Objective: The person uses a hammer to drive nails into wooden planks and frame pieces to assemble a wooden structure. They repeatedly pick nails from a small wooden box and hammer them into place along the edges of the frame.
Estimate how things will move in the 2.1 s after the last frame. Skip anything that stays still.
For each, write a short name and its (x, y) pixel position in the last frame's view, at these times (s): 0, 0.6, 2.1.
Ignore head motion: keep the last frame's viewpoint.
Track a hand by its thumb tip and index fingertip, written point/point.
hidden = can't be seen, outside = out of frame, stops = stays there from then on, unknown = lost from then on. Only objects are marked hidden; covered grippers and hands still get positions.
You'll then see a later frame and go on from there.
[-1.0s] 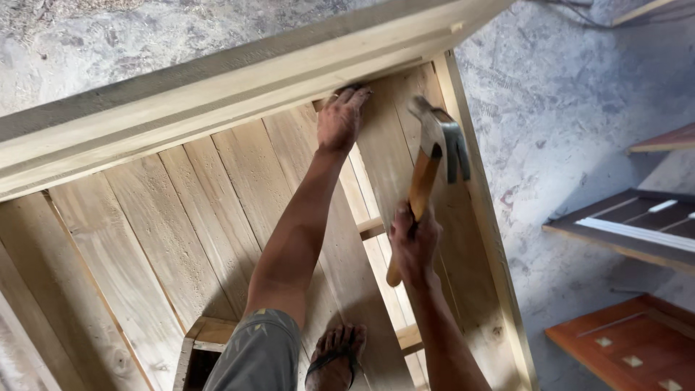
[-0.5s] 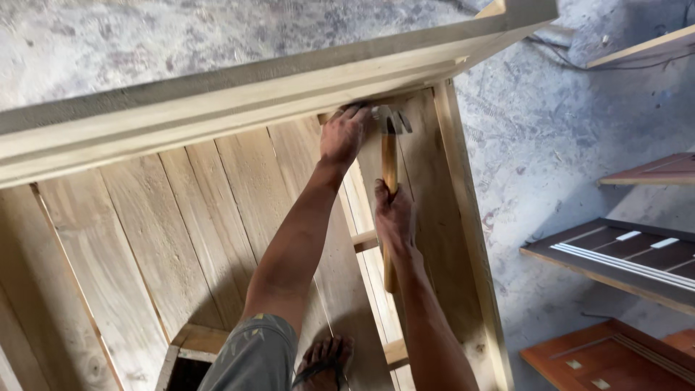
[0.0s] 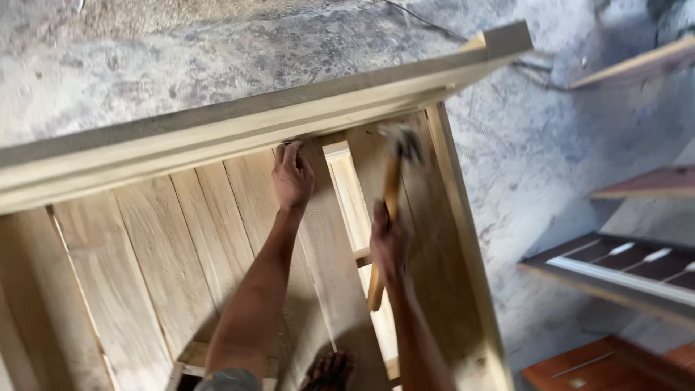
claw hammer with wooden handle: (390, 198) (413, 217) (448, 203)
right hand: (379, 202)/(378, 213) (384, 211)/(377, 223) (431, 208)/(426, 181)

